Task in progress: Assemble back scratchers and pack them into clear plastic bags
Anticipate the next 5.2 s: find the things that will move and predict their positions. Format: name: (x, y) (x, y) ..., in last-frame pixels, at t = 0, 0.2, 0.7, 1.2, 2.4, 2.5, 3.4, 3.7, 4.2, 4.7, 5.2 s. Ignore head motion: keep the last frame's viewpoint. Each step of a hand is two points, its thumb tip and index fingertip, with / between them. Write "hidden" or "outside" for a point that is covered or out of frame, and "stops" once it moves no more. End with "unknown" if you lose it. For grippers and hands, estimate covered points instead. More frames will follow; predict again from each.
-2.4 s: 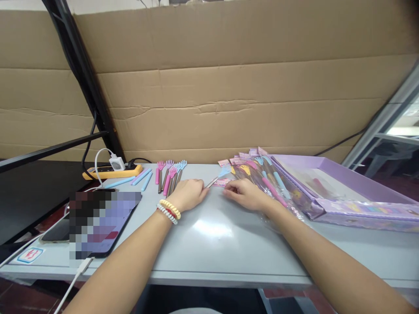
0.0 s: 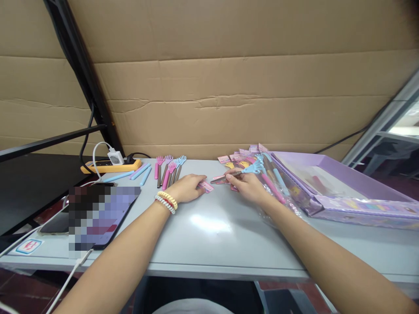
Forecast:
blue hand-shaped back scratcher with metal shaft: (237, 173) (238, 171) (240, 172) (238, 182) (233, 183) (232, 183) (233, 187) (232, 188) (232, 188) (233, 186) (236, 185)
light blue handle sleeve: (146, 175) (146, 175) (146, 175) hidden (205, 174) (204, 176) (194, 177) (197, 179) (197, 179) (189, 162) (181, 164)
left hand: (206, 189)/(209, 181) (207, 192)/(207, 179) (207, 193)/(202, 187) (162, 162)/(159, 162) (199, 177)/(200, 176) (201, 180)/(199, 179) (189, 179)/(200, 176) (191, 179)/(202, 178) (192, 179)/(203, 177) (191, 164)/(187, 168) (179, 169)/(181, 165)
right hand: (226, 175)/(226, 180) (227, 172)/(231, 180) (233, 174)/(238, 169) (235, 181)/(235, 175) (227, 183)/(231, 180) (227, 181)/(231, 182) (225, 182)/(228, 184) (225, 181)/(228, 184) (224, 182)/(229, 185) (224, 179)/(230, 184) (228, 173)/(233, 182)

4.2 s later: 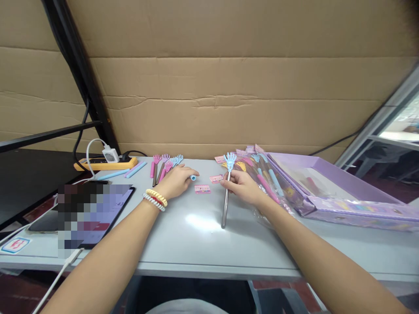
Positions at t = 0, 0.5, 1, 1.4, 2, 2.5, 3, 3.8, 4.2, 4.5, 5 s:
blue hand-shaped back scratcher with metal shaft: (228, 188) (229, 186) (231, 185) (235, 169) (238, 170) (239, 174) (235, 177) (215, 179) (211, 180) (212, 183) (209, 181)
light blue handle sleeve: (193, 178) (185, 161) (177, 164) (190, 176) (191, 175) (195, 178) (201, 181) (180, 175) (189, 177) stops
left hand: (188, 179)/(199, 177) (187, 163)/(184, 168) (176, 168)/(178, 164) (197, 178)/(197, 178) (199, 176)/(198, 178) (203, 178)/(199, 182) (209, 182)/(203, 187) (179, 176)/(175, 179) (182, 178)/(179, 178) stops
right hand: (220, 182)/(225, 185) (219, 179)/(226, 184) (224, 173)/(229, 182) (234, 164)/(232, 167) (246, 168)/(237, 168) (241, 170)/(236, 171) (237, 172)/(229, 175) (224, 181)/(224, 179) (216, 181)/(216, 184) (216, 187)/(214, 186) (213, 184)/(212, 186)

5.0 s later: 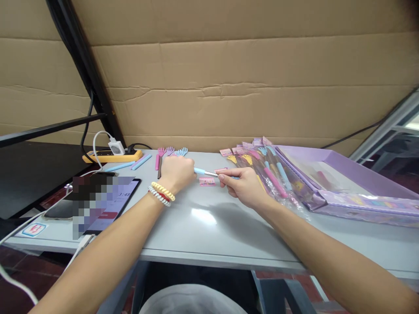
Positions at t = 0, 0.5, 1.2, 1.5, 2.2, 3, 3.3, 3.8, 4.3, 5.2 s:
blue hand-shaped back scratcher with metal shaft: (213, 174) (215, 177) (217, 181) (216, 180) (218, 173) (213, 173) (214, 173) (214, 174) (217, 176) (226, 167)
left hand: (189, 172)/(186, 171) (193, 172)/(190, 172) (200, 175)/(188, 176) (197, 177)/(190, 177) (193, 172)/(193, 163) (214, 176)/(214, 177) (214, 174)/(217, 174) (215, 176)/(216, 181) (219, 179)/(221, 188) (213, 171)/(210, 178)
right hand: (218, 177)/(217, 179) (225, 179)/(217, 175) (220, 186)/(211, 180) (221, 185)/(211, 180) (225, 176)/(219, 173) (227, 175)/(219, 171) (223, 174)/(224, 181) (221, 172)/(224, 188) (223, 173)/(224, 193) (226, 164)/(227, 176)

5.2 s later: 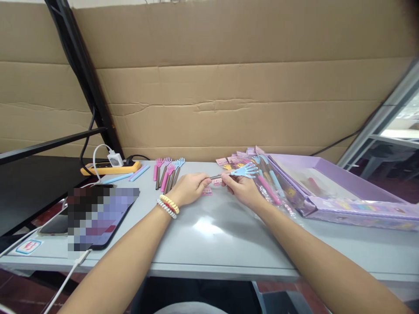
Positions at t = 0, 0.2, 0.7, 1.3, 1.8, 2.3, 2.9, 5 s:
blue hand-shaped back scratcher with metal shaft: (221, 176) (222, 173) (244, 160) (268, 161) (262, 160) (250, 159) (245, 165) (228, 167)
left hand: (210, 180)/(207, 187) (208, 178)/(204, 186) (189, 169)/(190, 173) (175, 165)/(176, 167) (174, 164)/(175, 163) (169, 161)/(172, 160) (166, 163)/(166, 161) (205, 174)/(202, 178)
right hand: (221, 173)/(223, 184) (229, 166)/(222, 177) (291, 142)/(281, 155) (364, 155)/(340, 160) (359, 154)/(338, 159) (341, 155)/(329, 156) (356, 162)/(336, 159) (260, 153)/(250, 166)

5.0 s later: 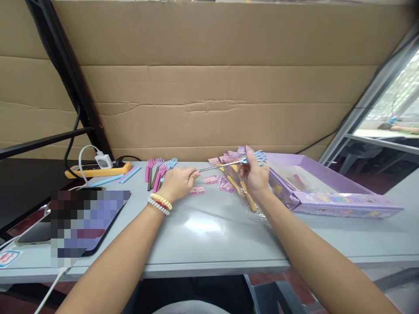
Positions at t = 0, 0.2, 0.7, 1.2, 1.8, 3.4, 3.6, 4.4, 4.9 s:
blue hand-shaped back scratcher with metal shaft: (219, 166) (213, 167) (206, 178) (204, 176) (207, 175) (199, 176) (200, 177) (180, 154) (213, 174)
light blue handle sleeve: hidden hidden (176, 186) (192, 178) (195, 178) (190, 179) (192, 180) (176, 162) (204, 181)
long clear plastic bag: hidden hidden hidden hidden hidden hidden (299, 179) (198, 167) (200, 202)
left hand: (197, 173)/(194, 178) (190, 173)/(192, 170) (204, 180)/(203, 181) (197, 180)/(196, 177) (199, 180)/(190, 185) (189, 182)/(187, 186) (190, 182)/(187, 186) (178, 163)/(177, 169) (204, 184)/(203, 189)
right hand: (249, 152)/(240, 165) (246, 154)/(244, 162) (226, 165)/(226, 174) (221, 170)/(222, 177) (224, 170)/(227, 173) unknown

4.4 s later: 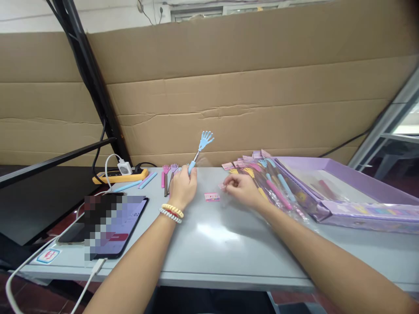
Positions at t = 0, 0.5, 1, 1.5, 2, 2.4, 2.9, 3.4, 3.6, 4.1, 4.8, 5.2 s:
blue hand-shaped back scratcher with metal shaft: (195, 160) (229, 180) (246, 178) (241, 183) (233, 191) (232, 192) (233, 194) (236, 185) (236, 185) (235, 185) (241, 177) (243, 174)
light blue handle sleeve: (191, 167) (220, 187) (227, 187) (243, 205) (242, 214) (241, 215) (243, 216) (241, 206) (243, 207) (241, 207) (225, 191) (225, 185)
long clear plastic bag: (213, 173) (217, 208) (210, 207) (209, 224) (212, 233) (205, 246) (204, 247) (188, 251) (207, 248) (205, 252) stops
left hand: (193, 168)/(192, 174) (220, 190)/(219, 195) (207, 183)/(207, 183) (198, 184)/(199, 182) (206, 196)/(199, 188) (215, 209)/(208, 183) (217, 204)/(211, 194) (216, 196)/(212, 191) (213, 195)/(215, 192) (209, 191)/(217, 188) (207, 191)/(212, 194) (207, 190)/(211, 194)
right hand: (229, 187)/(226, 187) (219, 195)/(217, 195) (237, 168)/(226, 183) (227, 180)/(237, 192) (221, 192)/(231, 200) (226, 193)/(224, 198) (226, 192)/(225, 196) (226, 185)/(220, 187) (225, 186)/(221, 191) (226, 183)/(220, 189) (231, 174)/(231, 183) (234, 173)/(242, 172)

